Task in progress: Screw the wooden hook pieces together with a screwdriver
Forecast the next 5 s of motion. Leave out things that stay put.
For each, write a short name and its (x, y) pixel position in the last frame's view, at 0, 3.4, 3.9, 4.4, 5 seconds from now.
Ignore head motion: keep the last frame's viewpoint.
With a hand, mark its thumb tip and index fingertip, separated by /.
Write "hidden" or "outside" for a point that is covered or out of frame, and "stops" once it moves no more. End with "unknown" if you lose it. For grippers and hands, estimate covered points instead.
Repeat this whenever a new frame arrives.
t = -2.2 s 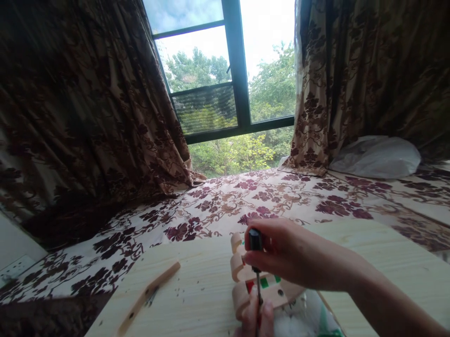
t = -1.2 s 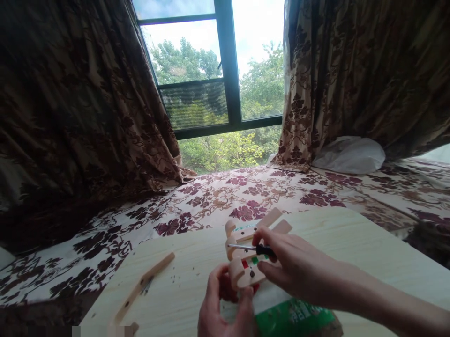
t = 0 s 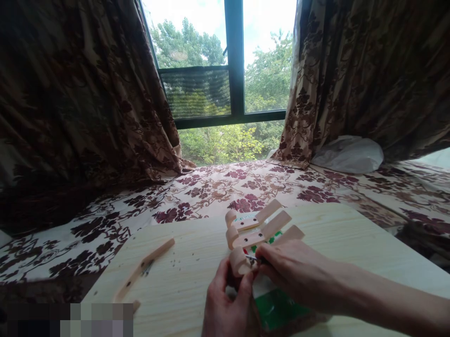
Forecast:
black-handled screwdriver: (260, 261) (249, 254) (251, 253) (253, 252) (251, 250)
wooden three-hook rack: (253, 239) (244, 240) stops
left hand: (255, 270)/(248, 260) (250, 272)/(243, 265) (252, 272)/(246, 271) stops
right hand: (263, 266)/(268, 271) (257, 257)/(256, 263) unknown

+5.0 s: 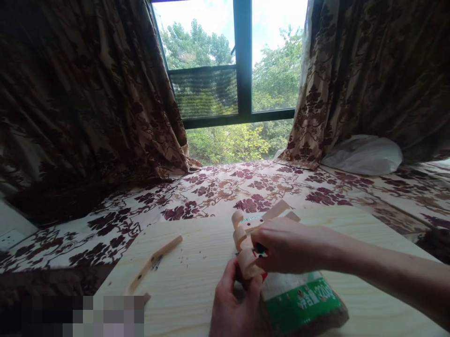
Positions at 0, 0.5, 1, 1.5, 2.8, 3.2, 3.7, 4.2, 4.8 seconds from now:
black-handled screwdriver: (259, 249) (261, 249) (271, 234) (279, 241) (273, 255) (269, 252) (269, 248) (262, 248) (270, 246)
wooden three-hook rack: (251, 240) (252, 240) (257, 242) (262, 240) (257, 242) stops
left hand: (261, 270)/(255, 268) (262, 271)/(255, 266) (258, 273)/(255, 264) (256, 270)/(254, 261) (259, 276)/(252, 262) (259, 275)/(252, 262) (258, 274)/(246, 266) (255, 270)/(240, 261) (257, 275)/(241, 260)
right hand: (264, 257)/(266, 261) (266, 255)/(270, 261) (276, 241)/(280, 248) (280, 250)/(286, 255) (282, 255)/(289, 266) (279, 252)/(281, 260) (274, 262)/(288, 261) (266, 264)/(281, 257) (277, 263)/(271, 260)

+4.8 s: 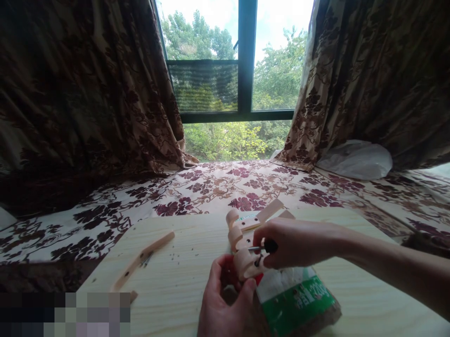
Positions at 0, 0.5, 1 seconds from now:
left hand: (251, 275)/(234, 259) (255, 274)/(243, 261) (255, 273)/(244, 260)
right hand: (272, 263)/(266, 260) (263, 257)/(267, 268) (258, 258)/(262, 267)

